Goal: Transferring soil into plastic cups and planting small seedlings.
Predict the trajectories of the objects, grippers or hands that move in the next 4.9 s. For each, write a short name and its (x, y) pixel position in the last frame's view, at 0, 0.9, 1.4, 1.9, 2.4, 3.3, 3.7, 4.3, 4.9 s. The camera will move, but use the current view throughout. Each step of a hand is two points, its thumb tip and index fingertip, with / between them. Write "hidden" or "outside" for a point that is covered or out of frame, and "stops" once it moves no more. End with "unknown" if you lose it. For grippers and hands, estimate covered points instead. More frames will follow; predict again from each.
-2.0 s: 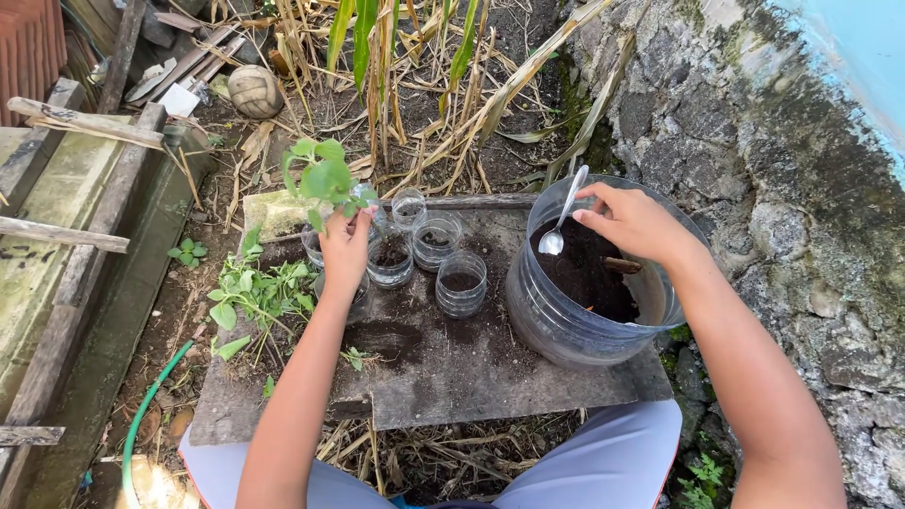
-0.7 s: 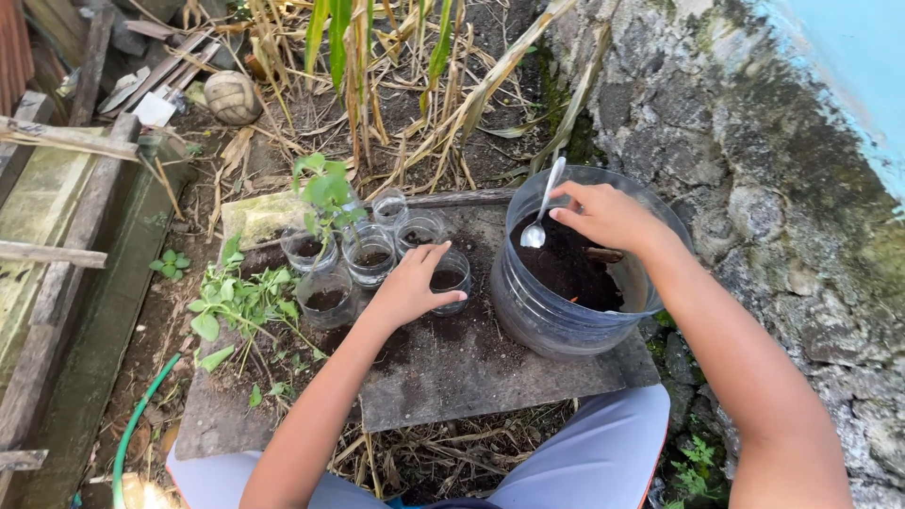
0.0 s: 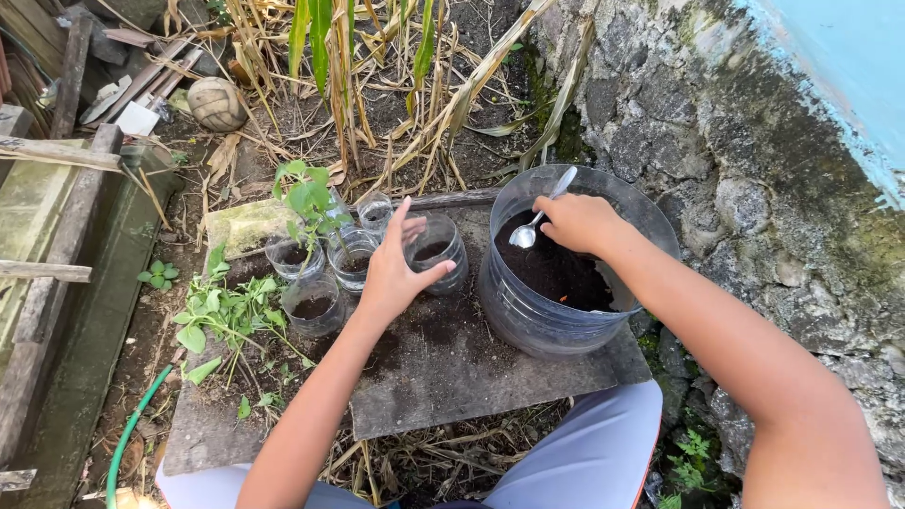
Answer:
clear ribbed plastic cup with soil: (434, 254) (459, 194) (461, 198) stops
metal spoon: (540, 212) (540, 218) (539, 221) (537, 224) (533, 229) (542, 222) (546, 226) (535, 227) (539, 200)
left hand: (455, 270)/(407, 198) (478, 207)/(442, 137) (476, 216)/(448, 145) (474, 221)/(450, 151) (473, 225)/(453, 154) (478, 226)/(457, 157) (478, 227)/(457, 156) (478, 227)/(458, 157) (473, 227)/(443, 148)
right hand: (545, 228)/(539, 212) (549, 220)/(555, 209) (550, 223)/(553, 216) (548, 232)/(558, 219) (540, 237)/(560, 226) (549, 229)/(572, 227) (552, 231)/(575, 228) (543, 230)/(558, 226) (547, 193)/(567, 198)

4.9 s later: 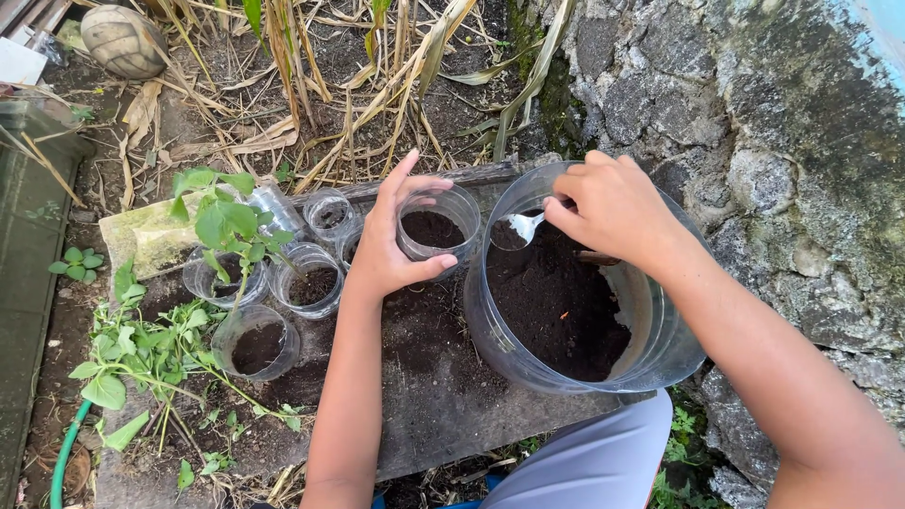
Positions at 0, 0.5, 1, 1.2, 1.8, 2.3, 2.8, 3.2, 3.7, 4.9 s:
metal spoon: (540, 218) (535, 200) (508, 189) (505, 188) (551, 198) (551, 227) (567, 221) (568, 229) (551, 235) (544, 230)
left hand: (455, 260)/(411, 151) (458, 259)/(429, 155) (462, 259)/(431, 154) (463, 258)/(430, 153) (453, 252)/(420, 151) (455, 254)/(422, 153) (462, 254)/(431, 154) (463, 255)/(436, 156) stops
right hand: (550, 205)/(574, 208) (545, 187)/(573, 193) (530, 196)/(540, 187) (530, 195)/(538, 186) (571, 169)/(591, 172) (569, 205)/(595, 210) (572, 221)/(607, 214) (575, 230)/(601, 219) (556, 240)/(576, 224) (552, 211)/(577, 213)

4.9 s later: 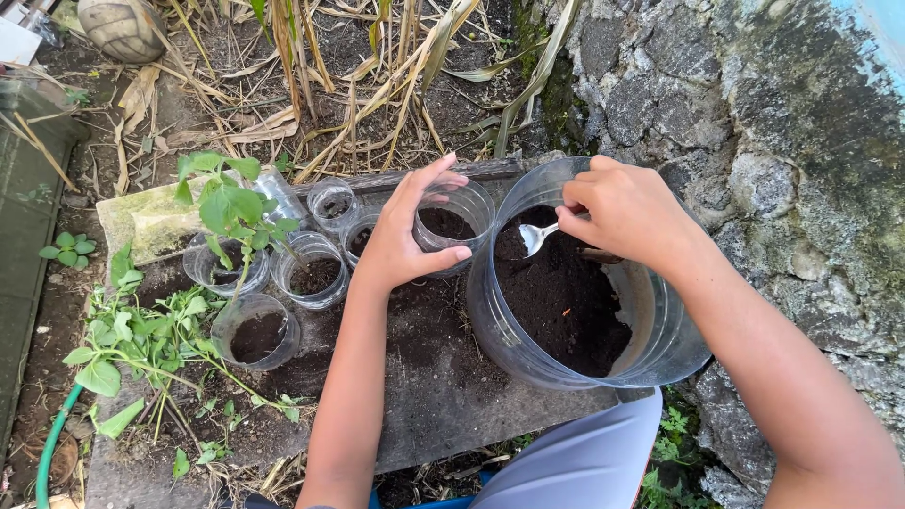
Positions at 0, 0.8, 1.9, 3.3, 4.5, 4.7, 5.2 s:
metal spoon: (552, 229) (556, 202) (503, 195) (538, 235) (532, 233) (535, 229) (545, 223)
left hand: (467, 253)/(450, 155) (460, 249)/(441, 151) (467, 255)/(423, 138) (468, 252)/(433, 141) stops
right hand: (561, 210)/(585, 213) (579, 182)/(597, 191) (534, 201)/(538, 191) (560, 219)/(573, 216) (546, 238)/(552, 221) (547, 234)/(557, 218) (554, 213)/(571, 206)

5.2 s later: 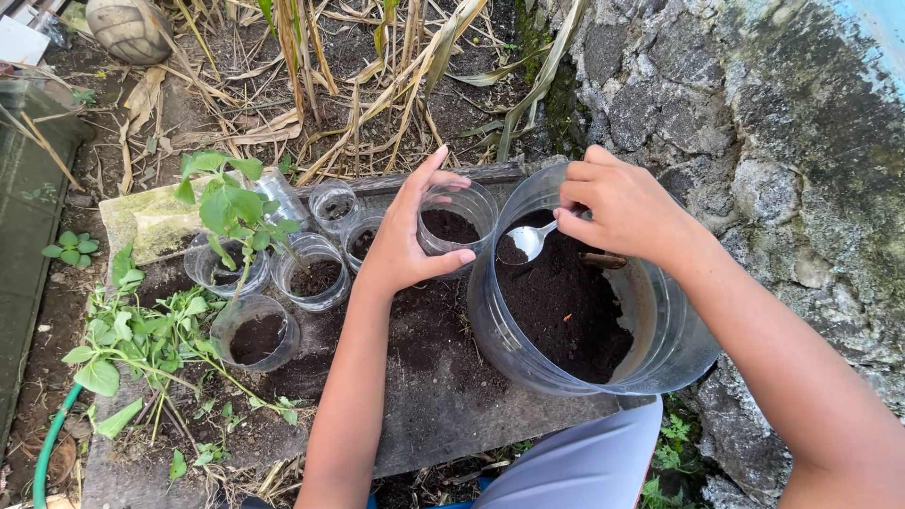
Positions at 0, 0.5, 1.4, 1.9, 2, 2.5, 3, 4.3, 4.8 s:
metal spoon: (549, 228) (550, 214) (507, 176) (554, 220) (553, 234) (567, 237) (560, 238) (551, 228) (549, 207)
right hand: (558, 217)/(575, 211) (567, 203)/(583, 198) (544, 189)/(549, 176) (571, 202)/(586, 200) (567, 220)/(585, 219) (576, 235)/(596, 226) (566, 237)/(584, 225) (558, 213)/(583, 213) (560, 194)/(585, 194)

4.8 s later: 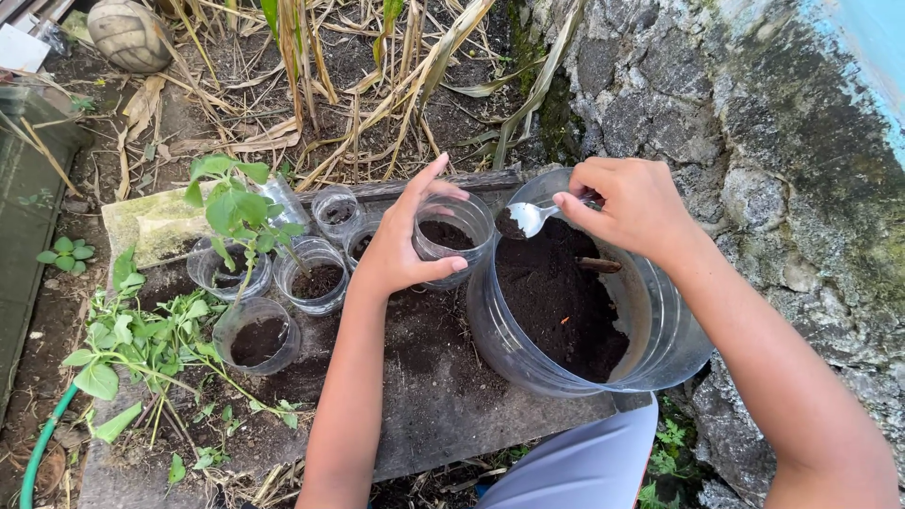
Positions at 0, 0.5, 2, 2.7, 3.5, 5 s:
clear ribbed plastic cup with soil: (451, 236) (454, 234) (435, 224) (446, 226) (449, 233) (451, 236)
metal spoon: (549, 212) (538, 200) (552, 245) (541, 240) (555, 229) (534, 186)
left hand: (466, 264)/(443, 154) (470, 261)/(450, 156) (444, 239)/(412, 141) (459, 244)/(432, 147) (460, 260)/(436, 151) (466, 262)/(443, 153)
right hand: (560, 199)/(584, 200) (561, 201)/(567, 191) (564, 244)/(576, 230) (559, 237)/(563, 226) (573, 206)/(588, 202) (570, 187)/(574, 175)

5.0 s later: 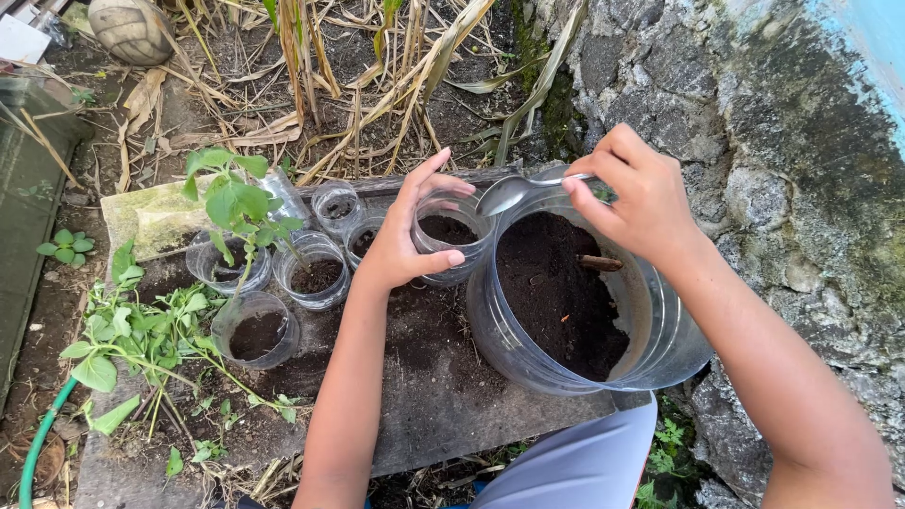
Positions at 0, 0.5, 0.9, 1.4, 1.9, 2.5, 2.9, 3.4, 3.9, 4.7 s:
clear ribbed plastic cup with soil: (451, 233) (443, 229) (441, 229) (443, 229) (445, 230) (450, 231) (454, 233) (455, 233) (456, 231) (429, 225)
metal spoon: (534, 184) (563, 246) (557, 239) (551, 230) (554, 224) (554, 216) (554, 208) (522, 189) (520, 180) (552, 233)
left hand: (465, 260)/(443, 150) (447, 251)/(438, 153) (450, 251)/(441, 157) (452, 253)/(443, 156) (453, 253)/(443, 155) (458, 254)/(448, 157) (465, 255)/(455, 159) (469, 257)/(459, 160) (469, 256)/(454, 158) (433, 239)/(416, 143)
right hand: (571, 185)/(575, 173) (572, 210)/(598, 219) (575, 240)/(586, 229) (569, 231)/(579, 221) (569, 228)/(583, 217) (573, 213)/(585, 200) (579, 201)/(596, 194) (549, 196)/(564, 186) (556, 184)/(565, 180) (580, 219)/(597, 218)

